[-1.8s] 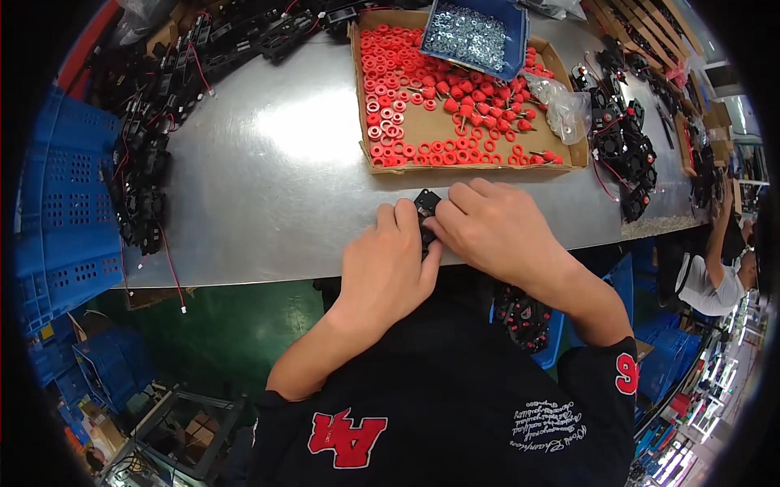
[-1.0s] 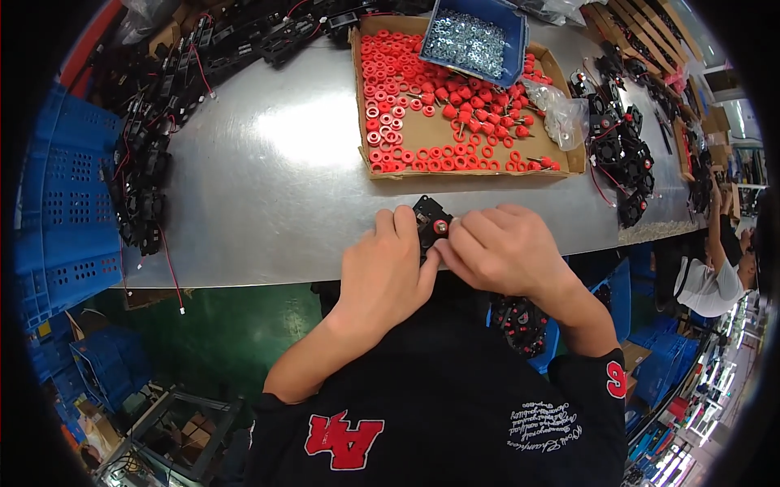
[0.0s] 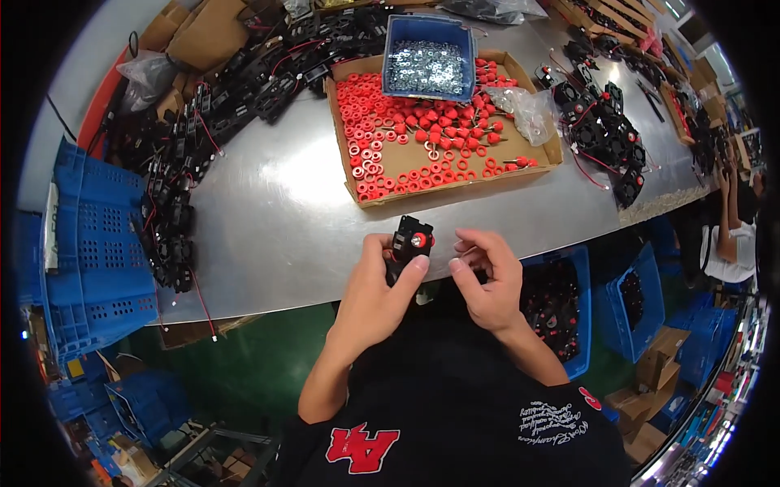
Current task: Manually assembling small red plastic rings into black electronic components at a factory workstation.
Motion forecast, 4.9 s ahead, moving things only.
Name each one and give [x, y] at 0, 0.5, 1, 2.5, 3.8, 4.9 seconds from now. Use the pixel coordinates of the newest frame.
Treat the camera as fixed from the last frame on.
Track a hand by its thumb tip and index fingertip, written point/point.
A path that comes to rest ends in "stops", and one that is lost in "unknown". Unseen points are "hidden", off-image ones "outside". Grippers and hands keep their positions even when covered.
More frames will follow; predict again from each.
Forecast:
black fan assembly: [409, 247] [415, 261] [467, 258] hidden hidden hidden
black fan assembly: hidden hidden hidden [293, 233] [363, 288] [347, 277]
red binding post with metal pin: hidden hidden hidden hidden [478, 133] [371, 272]
left hand: [425, 262]/[399, 248] [428, 274]/[412, 251] [463, 282]/[445, 243] [284, 232]/[283, 214] [397, 299]/[389, 267] [381, 278]/[371, 260]
right hand: [457, 261]/[460, 238] [449, 266]/[452, 229] [465, 268]/[452, 253] [392, 276]/[378, 250] [474, 148]/[480, 142] [398, 141]/[402, 136]

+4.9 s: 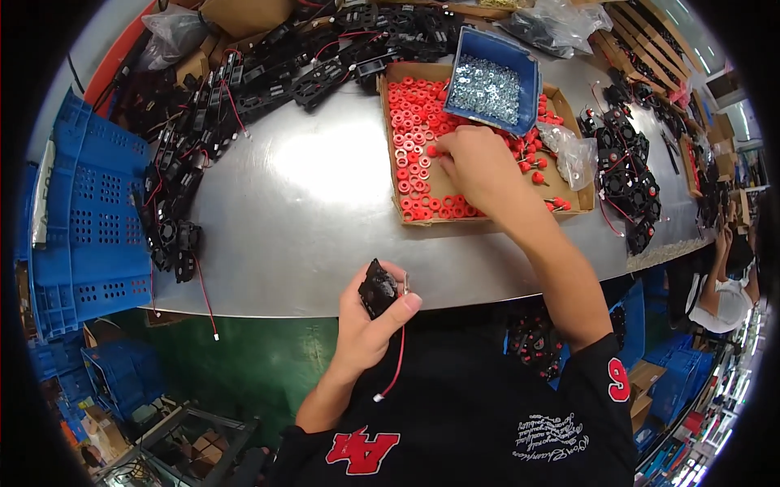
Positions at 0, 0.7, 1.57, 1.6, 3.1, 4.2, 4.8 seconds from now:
black fan assembly: [379, 292] [418, 312] [458, 309] [459, 311] [446, 278] [455, 263] [457, 260]
red binding post with metal pin: [406, 290] [444, 316] [482, 300] [487, 295] [462, 279] [462, 265] hidden
red plastic ring: [433, 151] [452, 300] [493, 287] [498, 281] [455, 277] hidden hidden
red plastic ring: hidden hidden hidden hidden hidden [497, 186] [469, 265]
left hand: [417, 299]/[404, 277] [458, 326]/[442, 294] [471, 323]/[476, 283] [472, 330]/[475, 282] [446, 290]/[433, 268] [459, 280]/[440, 253] [463, 281]/[444, 258]
right hand: [443, 155]/[447, 151] [465, 305]/[456, 293] [502, 288]/[491, 276] [506, 282]/[496, 271] [469, 291]/[473, 267] [510, 180]/[518, 180] [480, 264]/[479, 257]

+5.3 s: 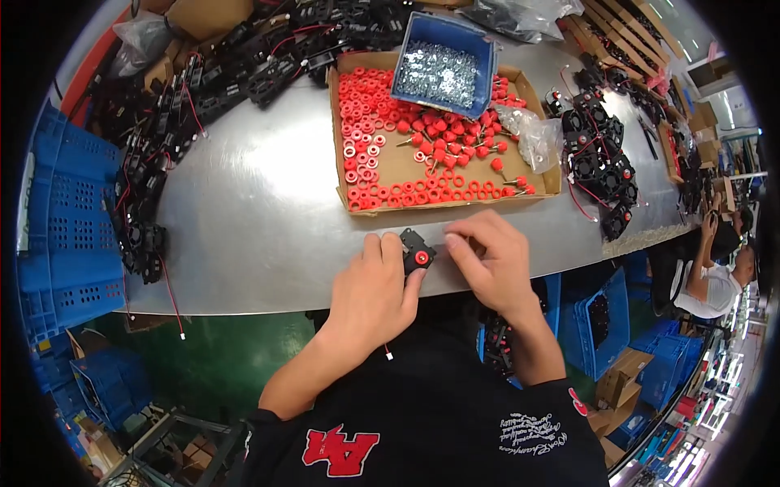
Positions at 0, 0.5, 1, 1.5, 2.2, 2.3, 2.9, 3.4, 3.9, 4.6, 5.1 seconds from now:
clear plastic bag of washers: [535, 138] [535, 138] [529, 132] [524, 128] [528, 131] [527, 131] [525, 130] [534, 126] [522, 129] [526, 136] [538, 136]
right hand: [457, 232]/[457, 224] [457, 79]/[449, 75] [486, 70]/[488, 67] [533, 152]/[537, 148] [540, 160]/[542, 154] [535, 164]/[538, 162] [541, 175]/[542, 168] [560, 141]/[563, 131] [539, 147]/[542, 146] [544, 140]/[543, 134] [455, 257]/[453, 248]

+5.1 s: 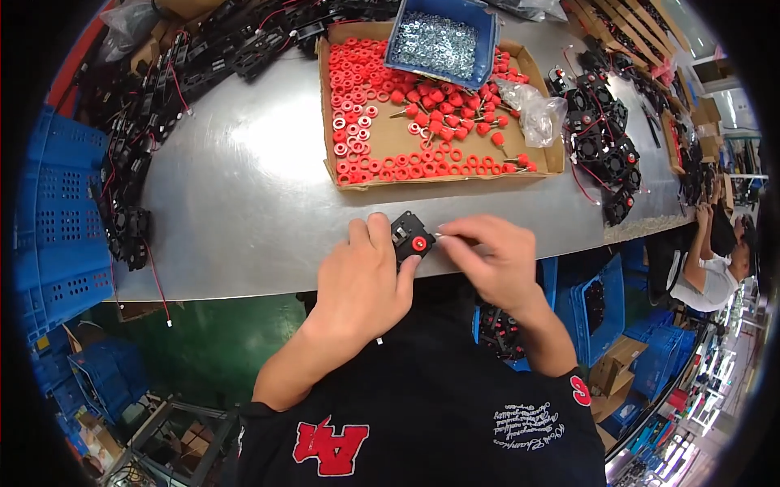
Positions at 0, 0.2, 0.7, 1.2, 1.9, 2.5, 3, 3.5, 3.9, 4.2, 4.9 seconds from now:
small metal washer: [438, 235] [433, 238] [421, 244] [420, 244] [419, 243] [421, 243] [420, 245] [421, 246] hidden hidden hidden
small metal nut: hidden hidden hidden hidden hidden hidden hidden [449, 66] [416, 245] [418, 242] [422, 245]
left hand: [412, 260]/[381, 235] [412, 261]/[381, 236] [412, 259]/[378, 235] [413, 269]/[387, 242] [417, 267]/[386, 247] stops
right hand: [451, 239]/[449, 229] [431, 255]/[428, 243] [440, 256]/[439, 241] [427, 249]/[428, 238] [461, 62]/[458, 58] [455, 45]/[459, 37] [448, 44]/[451, 42] [455, 91]/[451, 79] [436, 254]/[424, 241] [440, 256]/[428, 240] [439, 259]/[440, 243]

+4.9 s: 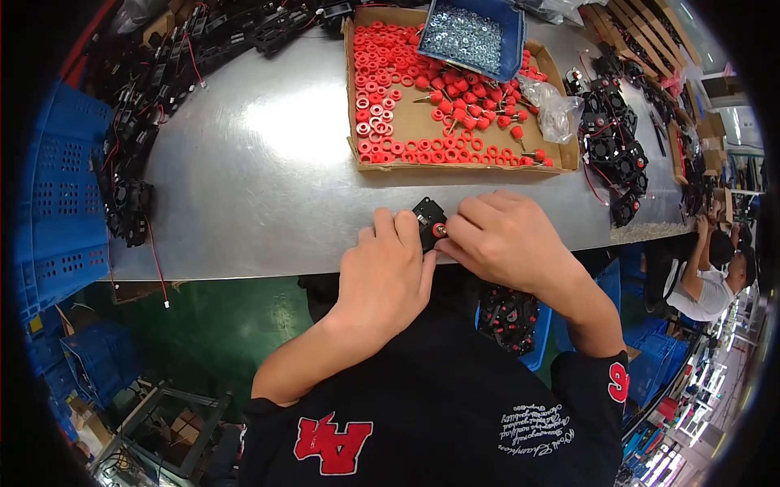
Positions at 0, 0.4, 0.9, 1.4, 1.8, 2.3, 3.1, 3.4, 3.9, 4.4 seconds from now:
black fan assembly: [428, 225] [428, 224] [430, 227] [416, 226] [411, 235] [423, 248] [562, 235] [642, 173] hidden hidden
red binding post with metal pin: hidden hidden hidden hidden [445, 208] [449, 230] [578, 225] hidden hidden hidden
red plastic ring: [439, 230] [440, 230] [441, 231] [430, 220] [422, 204] [425, 225] hidden hidden hidden hidden
small metal nut: [440, 230] [440, 230] [441, 231] [430, 219] [416, 204] [420, 224] hidden hidden hidden hidden
left hand: [431, 255]/[403, 233] [432, 254]/[407, 235] [431, 255]/[405, 235] [429, 243]/[395, 216] [433, 280]/[411, 212] [444, 294]/[432, 232] [489, 315]/[479, 256] [462, 294]/[457, 275] [288, 75]/[267, 49] [239, 69]/[259, 83]
right hand: [456, 245]/[458, 228] [460, 246]/[457, 232] [465, 245]/[471, 240] [342, 477]/[331, 475] [411, 368]/[394, 369] [460, 250]/[464, 216] [560, 248]/[564, 217] [660, 179]/[660, 177] [532, 209]/[551, 193] [528, 212]/[544, 195]

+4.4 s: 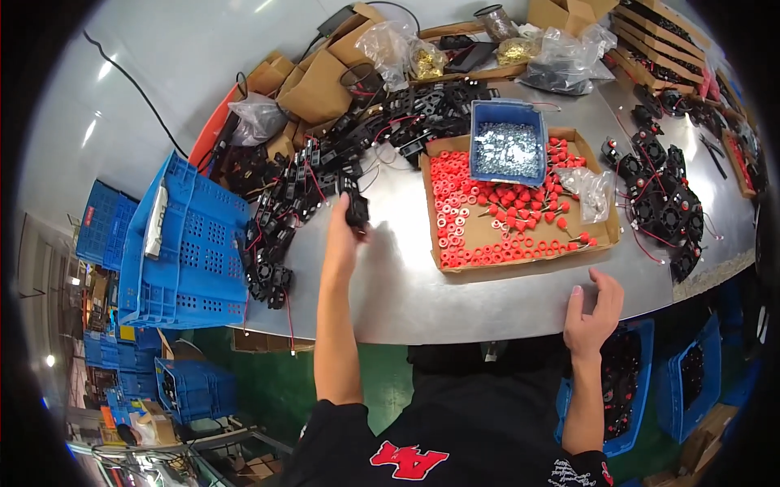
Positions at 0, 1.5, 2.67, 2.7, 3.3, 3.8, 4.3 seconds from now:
black fan assembly: [353, 203] [486, 329] [453, 320] [451, 320] [421, 317] [417, 321] [456, 328]
red binding post with metal pin: hidden hidden [556, 207] [556, 208] [446, 315] [442, 319] [480, 333]
left hand: [351, 196]/[368, 204] [450, 311]/[411, 280] [468, 326]/[478, 309] [467, 326]/[477, 309] [443, 317]/[442, 311] [439, 320]/[440, 310] [480, 337]/[480, 327]
right hand: [585, 290]/[595, 272] [495, 330]/[500, 314] [548, 213]/[563, 207] [547, 216]/[559, 210] [472, 283]/[466, 270] [479, 216]/[483, 214] [496, 313]/[487, 305]

